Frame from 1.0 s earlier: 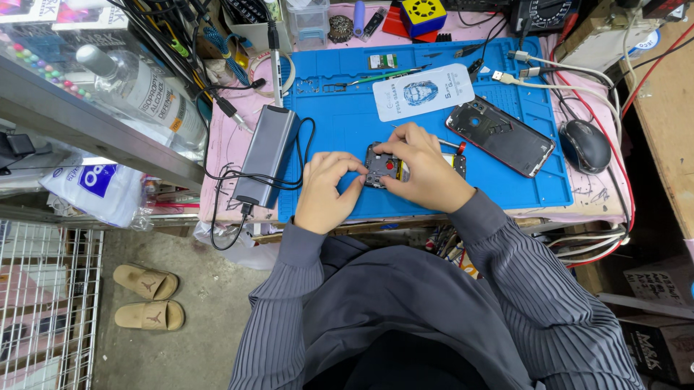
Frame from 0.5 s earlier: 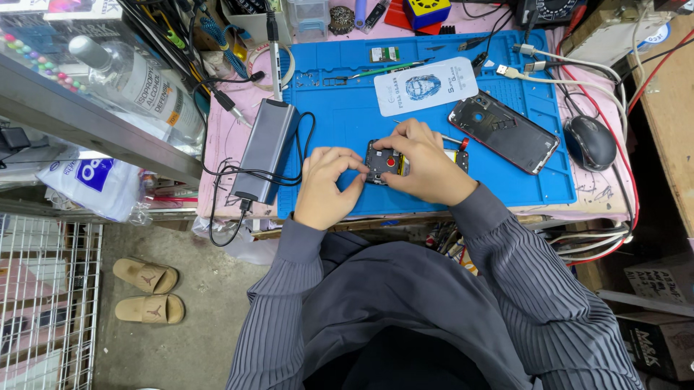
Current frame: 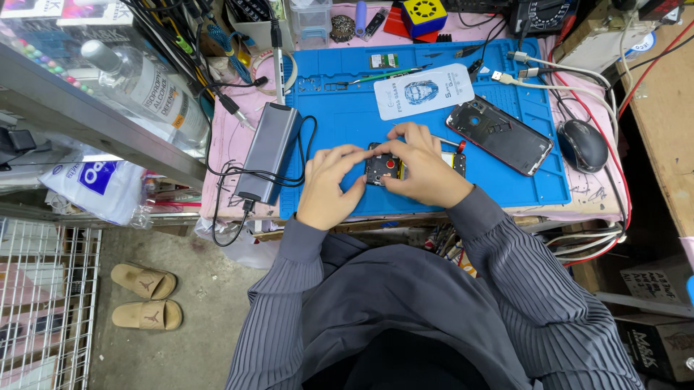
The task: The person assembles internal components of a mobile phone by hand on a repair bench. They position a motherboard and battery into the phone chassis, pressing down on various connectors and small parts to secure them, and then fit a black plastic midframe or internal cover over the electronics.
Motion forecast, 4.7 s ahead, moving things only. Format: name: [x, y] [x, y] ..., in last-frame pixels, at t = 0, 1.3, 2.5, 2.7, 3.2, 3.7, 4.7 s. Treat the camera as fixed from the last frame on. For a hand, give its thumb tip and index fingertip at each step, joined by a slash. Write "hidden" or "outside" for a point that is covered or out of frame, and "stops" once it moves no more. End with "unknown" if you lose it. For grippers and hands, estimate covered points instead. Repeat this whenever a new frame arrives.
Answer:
left hand: [362, 182]/[368, 157] [368, 180]/[381, 164] [391, 179]/[387, 160] [390, 181]/[386, 162] [389, 181]/[395, 149] [388, 180]/[389, 159] [369, 172]/[367, 157]
right hand: [383, 182]/[376, 154] [406, 145]/[408, 145] [404, 148]/[407, 146] [403, 149]/[406, 144] [403, 149]/[401, 143] [410, 150]/[402, 140] [393, 165]/[382, 150]

